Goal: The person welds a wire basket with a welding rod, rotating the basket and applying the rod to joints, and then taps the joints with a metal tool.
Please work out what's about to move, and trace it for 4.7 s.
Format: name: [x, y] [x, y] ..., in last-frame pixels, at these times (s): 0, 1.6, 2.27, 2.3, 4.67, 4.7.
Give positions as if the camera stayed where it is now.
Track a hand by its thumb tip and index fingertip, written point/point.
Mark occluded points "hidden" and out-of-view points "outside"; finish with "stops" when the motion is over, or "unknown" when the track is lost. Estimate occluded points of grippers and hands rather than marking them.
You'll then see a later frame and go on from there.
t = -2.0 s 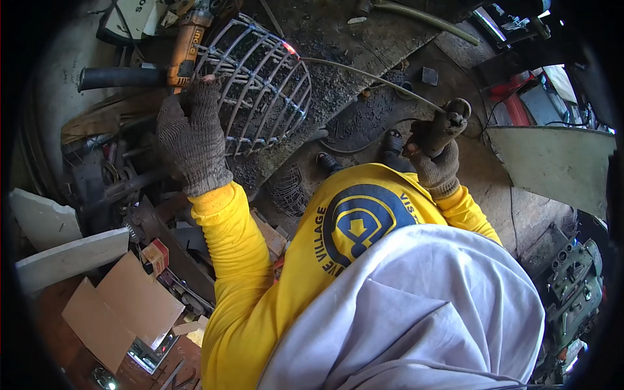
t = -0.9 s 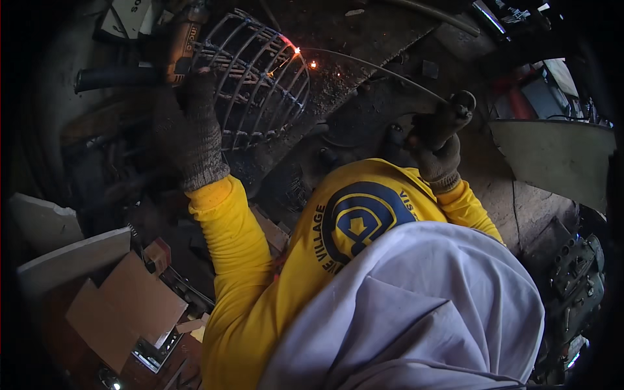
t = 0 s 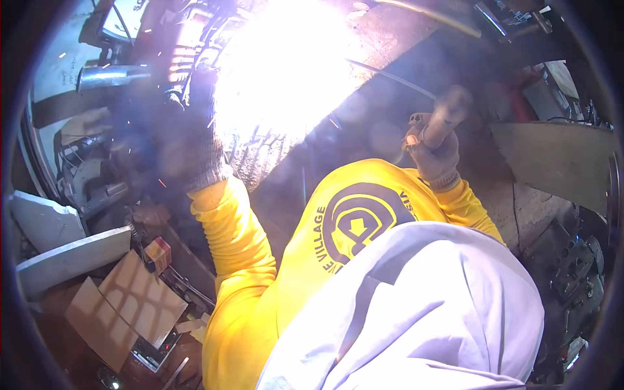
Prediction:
dome-shaped wire basket: [250, 82] hidden [257, 82] [258, 83] [263, 86] [262, 85]

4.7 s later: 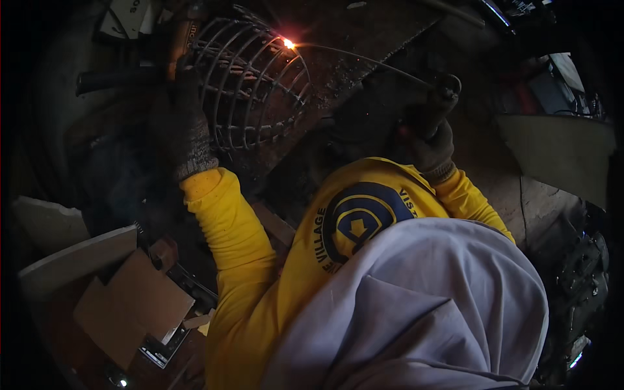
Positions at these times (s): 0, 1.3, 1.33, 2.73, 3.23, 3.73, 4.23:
dome-shaped wire basket: [251, 83] [252, 83] [252, 83] [232, 109] [240, 95] stops
electrode holder with welding rod: [439, 103] [447, 102] [447, 102] [455, 106] [446, 115] [438, 113] [437, 113]
left hand: [199, 77]/[180, 78] [195, 78]/[180, 77] [196, 77]/[181, 76] [165, 129]/[167, 131] [185, 95]/[173, 118] [182, 96]/[175, 119] [186, 103]/[171, 115]

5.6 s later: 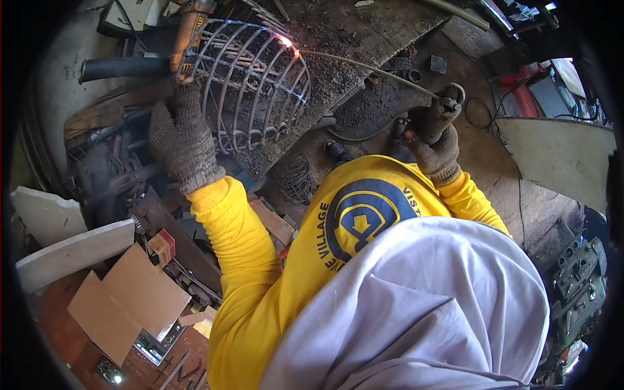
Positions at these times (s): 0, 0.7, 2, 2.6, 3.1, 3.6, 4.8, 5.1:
left hand: [187, 83]/[177, 98] [181, 107]/[164, 111] [190, 86]/[182, 86] [184, 114]/[174, 121] [192, 74]/[180, 76] [188, 78]/[178, 88] [195, 72]/[181, 75] [198, 75]/[182, 80]

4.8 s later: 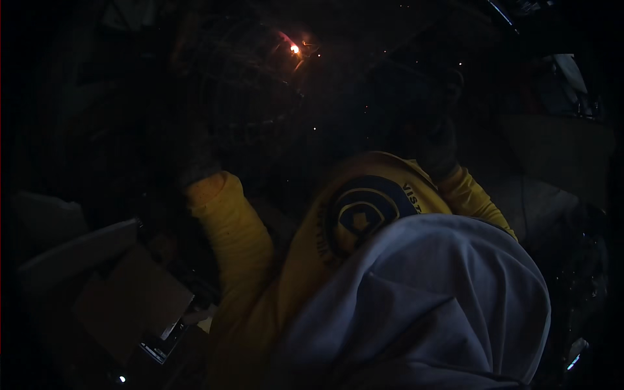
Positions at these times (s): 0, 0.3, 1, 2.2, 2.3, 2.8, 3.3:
dome-shaped wire basket: [247, 82] [246, 81] [244, 83] [239, 94] [237, 90] stops
electrode holder with welding rod: [442, 100] [436, 101] [432, 101] [440, 111] [444, 108] [430, 101] [425, 102]
left hand: [190, 75]/[177, 78] [193, 78]/[178, 83] [185, 78]/[173, 98] [176, 100]/[173, 112] stops
right hand: [409, 128]/[412, 107] [404, 130]/[407, 110] [401, 124]/[407, 106] [403, 141]/[412, 117] [406, 139]/[415, 114] [399, 132]/[408, 110] [394, 134]/[402, 108]

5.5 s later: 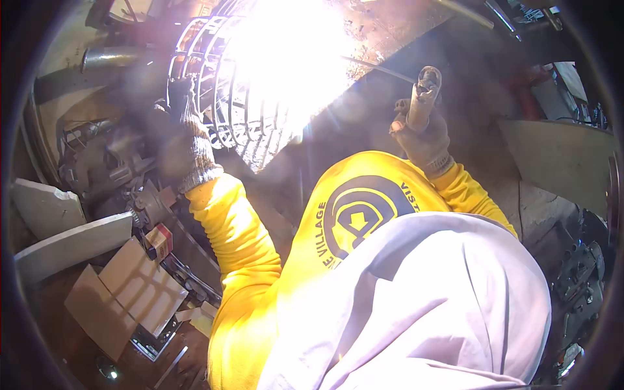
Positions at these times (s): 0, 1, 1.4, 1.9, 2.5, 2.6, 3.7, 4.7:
left hand: [186, 99]/[162, 108] [186, 82]/[175, 87] [178, 86]/[175, 96] [186, 100]/[179, 89] [190, 82]/[177, 85] [187, 81]/[178, 85] [181, 92]/[172, 96] [186, 86]/[175, 88]

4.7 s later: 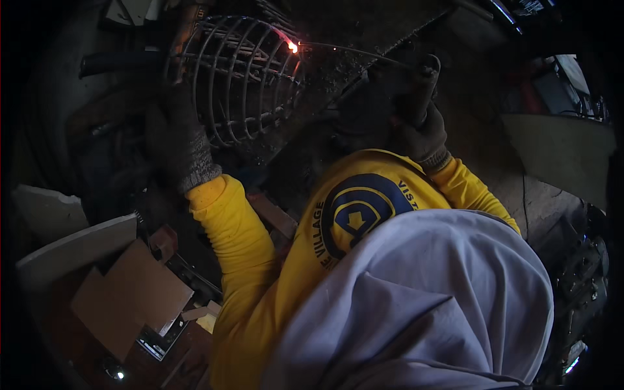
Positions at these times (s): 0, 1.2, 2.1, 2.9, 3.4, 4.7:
dome-shaped wire basket: [238, 79] [226, 90] [225, 91] [229, 88] stops
electrode holder with welding rod: [422, 89] [438, 93] [414, 90] [428, 89] [418, 88] [421, 85]
left hand: [182, 84]/[172, 87] [167, 110]/[164, 110] [173, 121]/[165, 109] [183, 109]/[166, 103] [171, 105]/[174, 104] [186, 105]/[172, 105]

